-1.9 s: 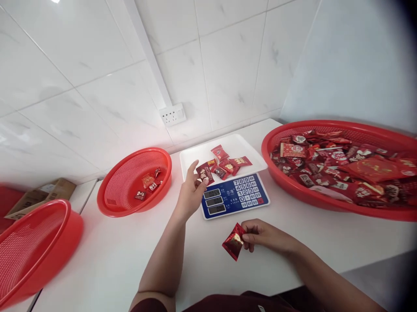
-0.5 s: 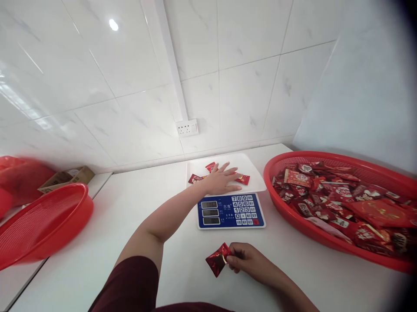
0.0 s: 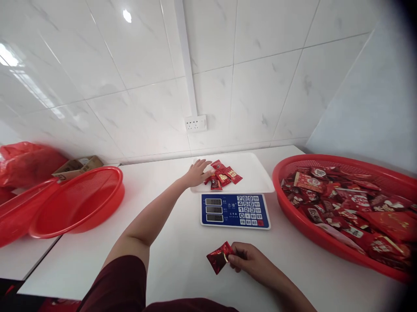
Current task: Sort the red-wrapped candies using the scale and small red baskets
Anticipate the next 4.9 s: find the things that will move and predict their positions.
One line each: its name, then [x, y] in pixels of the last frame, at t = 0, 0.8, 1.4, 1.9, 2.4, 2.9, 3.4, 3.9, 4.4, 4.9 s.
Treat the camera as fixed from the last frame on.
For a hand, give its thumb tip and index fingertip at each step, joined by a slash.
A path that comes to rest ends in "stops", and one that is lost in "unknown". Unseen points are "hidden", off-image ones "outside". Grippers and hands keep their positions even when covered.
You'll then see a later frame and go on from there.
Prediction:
small red plastic basket: [79, 203] [99, 197] [144, 175] [152, 173] stops
bunch of small red candy packets: [212, 181] [212, 181] [212, 181] [212, 181] [211, 175] [188, 179] [158, 184] stops
bunch of red and yellow candy packets: [223, 178] [223, 178] [223, 178] [223, 178] [223, 178] [223, 178] [225, 182] [221, 178] [224, 182] [218, 184]
left hand: [215, 170]/[214, 163] [164, 173]/[156, 162] [169, 185]/[169, 183] [224, 189]/[220, 169] [213, 180]/[218, 171] [182, 161]/[183, 151] [230, 183]/[226, 172] [211, 179]/[218, 175] [229, 184]/[230, 178] [220, 184]/[221, 181]

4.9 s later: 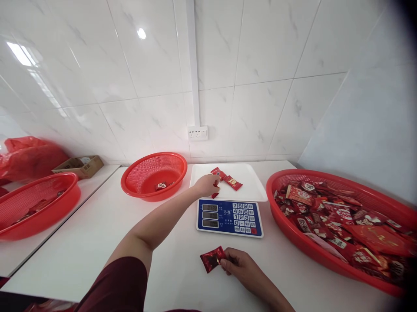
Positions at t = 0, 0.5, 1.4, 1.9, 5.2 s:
shiny red and gold candy packet: [212, 259] [212, 260] [213, 260] [221, 230] [225, 175]
bunch of red and yellow candy packets: [216, 190] hidden hidden [154, 183] [154, 183]
left hand: [218, 191]/[218, 188] [193, 168]/[191, 161] [190, 164]/[193, 157] [184, 171]/[179, 159] [193, 185]/[194, 177]
right hand: [218, 259]/[225, 268] [219, 260]/[224, 269] [219, 259]/[225, 270] [226, 228]/[226, 238] [282, 191]/[285, 193]

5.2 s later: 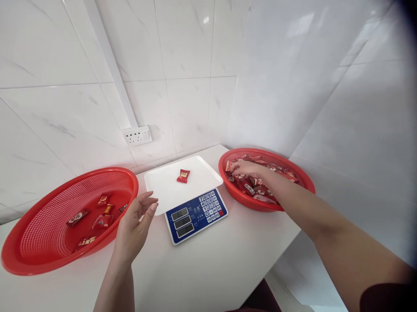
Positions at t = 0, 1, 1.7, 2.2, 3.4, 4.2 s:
red and white candy packet: hidden hidden hidden [205, 184] [195, 189] [195, 189]
small red patterned candy: hidden hidden [264, 163] [210, 170] [206, 179] [206, 179]
left hand: [155, 205]/[152, 193] [155, 206]/[153, 194] [162, 206]/[160, 196] [161, 208]/[160, 198] [122, 203]/[124, 199] [139, 201]/[138, 197]
right hand: [231, 173]/[233, 173] [248, 185]/[242, 173] [261, 170]/[258, 166] [205, 177]/[203, 173] unknown

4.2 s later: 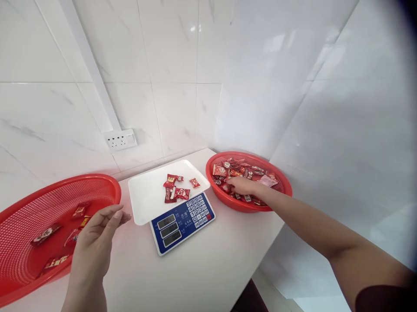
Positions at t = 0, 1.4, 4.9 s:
left hand: [120, 211]/[120, 207] [140, 215]/[139, 207] [126, 210]/[126, 207]

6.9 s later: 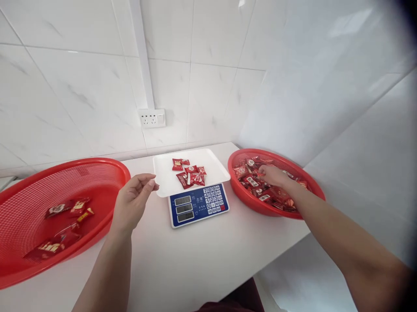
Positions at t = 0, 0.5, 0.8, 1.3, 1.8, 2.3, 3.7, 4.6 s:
bright red candy with gold lettering: hidden [252, 165] [220, 210] [206, 250] [205, 253] [206, 254] [212, 256] [208, 256]
left hand: [154, 181]/[154, 177] [158, 182]/[159, 179] [189, 202]/[192, 195] [212, 251]/[213, 244] [213, 257]/[213, 248] [213, 260]/[213, 250] [208, 258]/[215, 250] [212, 261]/[213, 249]
right hand: [259, 177]/[258, 176] [253, 160]/[249, 163] [223, 201]/[221, 200] [212, 243]/[213, 245] [211, 252]/[214, 260] [213, 255]/[220, 265] stops

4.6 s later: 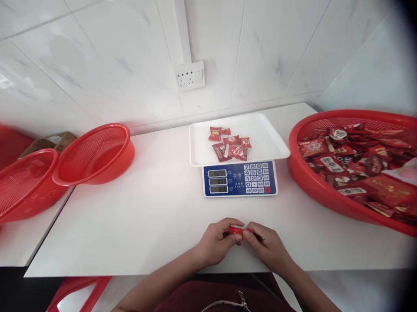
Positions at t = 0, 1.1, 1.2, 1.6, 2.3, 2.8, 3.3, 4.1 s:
shiny red and gold candy packet: [215, 133] [215, 133] [215, 133] [215, 133] [217, 129] [183, 140] [146, 151] [146, 151]
small red plastic basket: [94, 155] [117, 149] [128, 144] [141, 142] stops
dark red candy packet: [221, 152] [221, 152] [221, 152] [221, 152] [221, 152] [221, 152] [217, 152] [211, 152]
red and white candy packet: [238, 153] [238, 153] [238, 153] [238, 153] [238, 153] [238, 153] [241, 148] [212, 132]
small red patterned candy: [246, 142] [246, 142] [246, 142] [246, 142] [246, 142] [246, 142] [249, 143] [220, 130]
bright red candy with gold lettering: [237, 231] [231, 222] stops
left hand: [241, 237]/[244, 226] [156, 153]/[148, 145] [162, 154]/[157, 147] [209, 139]/[213, 132] [218, 132]/[221, 131] [193, 131]/[192, 128] [252, 153]/[251, 140] [221, 137]/[219, 132]
right hand: [242, 230]/[247, 244] [231, 218]/[241, 231] stops

